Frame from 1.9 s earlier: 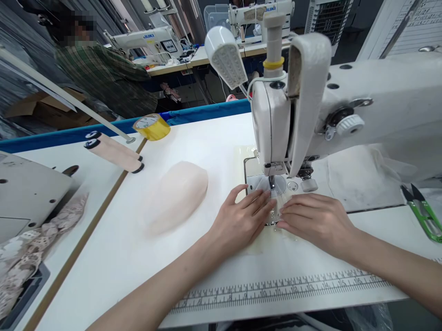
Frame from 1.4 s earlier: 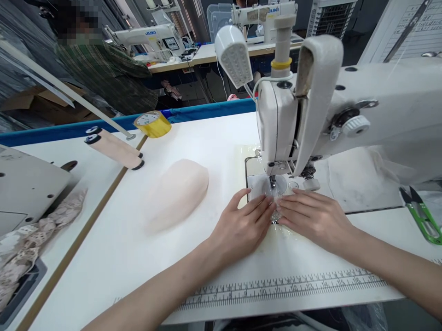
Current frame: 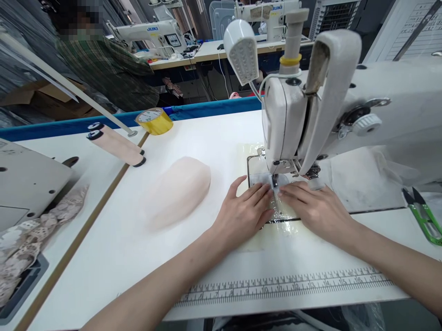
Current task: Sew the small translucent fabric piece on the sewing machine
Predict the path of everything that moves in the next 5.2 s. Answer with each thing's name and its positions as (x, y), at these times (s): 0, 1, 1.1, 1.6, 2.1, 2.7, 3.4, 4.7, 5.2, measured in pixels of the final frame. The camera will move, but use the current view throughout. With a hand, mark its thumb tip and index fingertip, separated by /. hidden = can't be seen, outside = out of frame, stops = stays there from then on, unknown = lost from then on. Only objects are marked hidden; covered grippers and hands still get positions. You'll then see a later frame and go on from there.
translucent pale pink fabric piece: (275, 188) (275, 190) (278, 194) (274, 204) (272, 208) (270, 208) (273, 209) (276, 217) (278, 224)
left hand: (273, 208)/(277, 193) (272, 204)/(269, 187) (277, 218)/(279, 203) (264, 203)/(265, 207) (280, 209)/(276, 197) (269, 199)/(274, 199) (271, 213)/(274, 211) (273, 216)/(278, 217) (272, 220)/(283, 213)
right hand: (301, 197)/(282, 195) (304, 192)/(284, 185) (305, 193)/(285, 185) (284, 209)/(282, 200) (276, 223)/(281, 219) (283, 211)/(285, 203) (285, 210)/(284, 208) (292, 215)/(282, 216) (301, 229)/(287, 237)

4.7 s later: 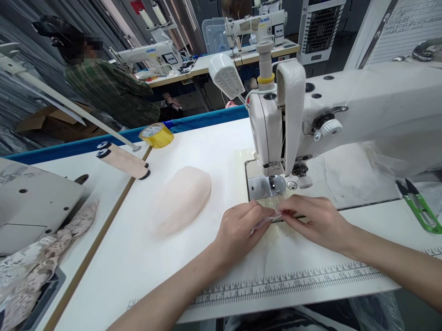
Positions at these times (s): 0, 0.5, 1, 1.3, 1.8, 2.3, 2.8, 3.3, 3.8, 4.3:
translucent pale pink fabric piece: (273, 217) (274, 224) (278, 225) (279, 226) (274, 229) (273, 205) (277, 202) (276, 198) (276, 195) (276, 194)
left hand: (269, 216)/(274, 217) (270, 220)/(278, 212) (268, 221)/(284, 215) (273, 222)/(276, 223) (276, 224)/(277, 226) (272, 214)/(272, 197) (274, 213)/(279, 201) (274, 208)/(279, 197) (274, 208)/(279, 195) (273, 204)/(277, 192)
right hand: (287, 213)/(277, 215) (296, 226)/(283, 235) (295, 228)/(289, 230) (297, 231)/(288, 231) (293, 228)/(286, 230) (280, 199)/(281, 204) (289, 202)/(281, 200) (291, 200)/(282, 195) (290, 199)/(282, 194) (290, 196)/(281, 190)

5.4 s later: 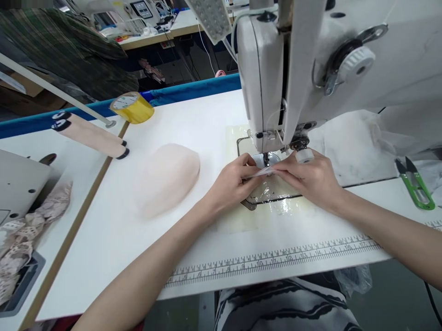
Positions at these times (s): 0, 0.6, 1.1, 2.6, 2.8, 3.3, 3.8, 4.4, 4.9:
left hand: (264, 175)/(269, 179) (264, 196)/(272, 186) (262, 188)/(270, 179) (257, 179)/(268, 173) (257, 179)/(268, 172) (267, 190)/(259, 172) (251, 179)/(265, 174) (257, 187)/(272, 175) (258, 187)/(273, 175)
right hand: (278, 170)/(276, 169) (282, 183)/(276, 187) (285, 175)/(276, 181) (274, 179)/(269, 168) (275, 178)/(270, 166) (291, 172)/(275, 174) (284, 188)/(268, 184) (277, 179)/(274, 166) (277, 179)/(274, 166)

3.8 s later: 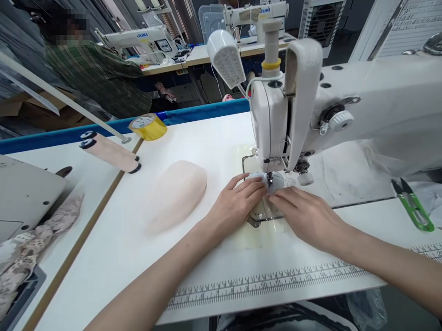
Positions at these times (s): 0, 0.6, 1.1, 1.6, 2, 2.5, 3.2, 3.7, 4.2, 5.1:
left hand: (256, 196)/(269, 191) (261, 203)/(276, 192) (263, 204)/(277, 192) (265, 196)/(274, 189) (268, 197)/(270, 197) (270, 193)/(273, 194) (267, 205)/(273, 195) (268, 207)/(273, 195) (269, 204)/(273, 193) (267, 198)/(269, 185)
right hand: (288, 205)/(272, 202) (280, 196)/(278, 184) (281, 196)/(278, 183) (284, 196)/(278, 199) (279, 199)/(278, 203) (280, 194)/(274, 192) (283, 201)/(277, 206) (282, 201)/(277, 206) (281, 199)/(279, 204) (281, 199)/(276, 199)

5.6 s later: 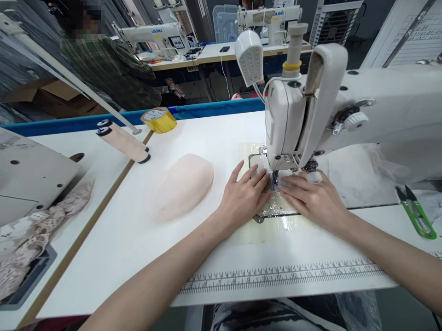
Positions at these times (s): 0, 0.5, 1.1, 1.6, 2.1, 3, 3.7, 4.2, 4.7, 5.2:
translucent pale pink fabric piece: (275, 185) (281, 200) (268, 216) (260, 225) (243, 228) (171, 236) (181, 187) stops
left hand: (271, 191)/(272, 175) (277, 212)/(280, 205) (272, 199)/(263, 202) (280, 320)/(275, 309) (240, 236)/(250, 207) (162, 195)/(174, 203) (173, 159)/(180, 158) (166, 163)/(173, 158) (161, 167)/(169, 160) (234, 222)/(252, 219)
right hand: (286, 194)/(280, 187) (290, 212)/(284, 206) (285, 224)/(283, 227) (261, 200)/(249, 216) (248, 248)/(232, 227) (202, 229)/(193, 217) (204, 179)/(194, 161) (211, 175)/(192, 155) (223, 181)/(204, 166) (359, 198)/(339, 194)

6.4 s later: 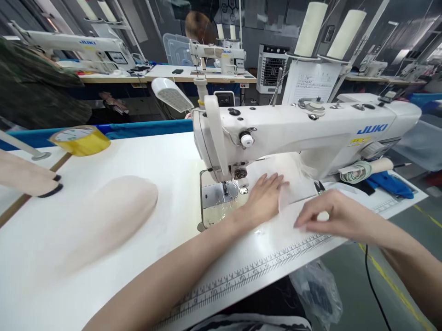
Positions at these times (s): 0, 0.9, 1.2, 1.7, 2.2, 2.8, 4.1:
translucent pale pink fabric piece: (288, 200) (220, 264) (225, 242) (224, 232) (223, 230) (223, 230) (229, 221)
left hand: (287, 200)/(289, 185) (219, 232)/(219, 245) (232, 231)/(222, 232) (219, 220)/(223, 219) (218, 220)/(222, 220) (219, 220)/(219, 223) (220, 222)/(225, 217)
right hand: (297, 222)/(296, 225) (231, 241)/(246, 250) (231, 233)/(236, 233) (228, 217)/(229, 219) (227, 220)/(225, 218) (227, 222)/(223, 221) (229, 207)/(229, 210)

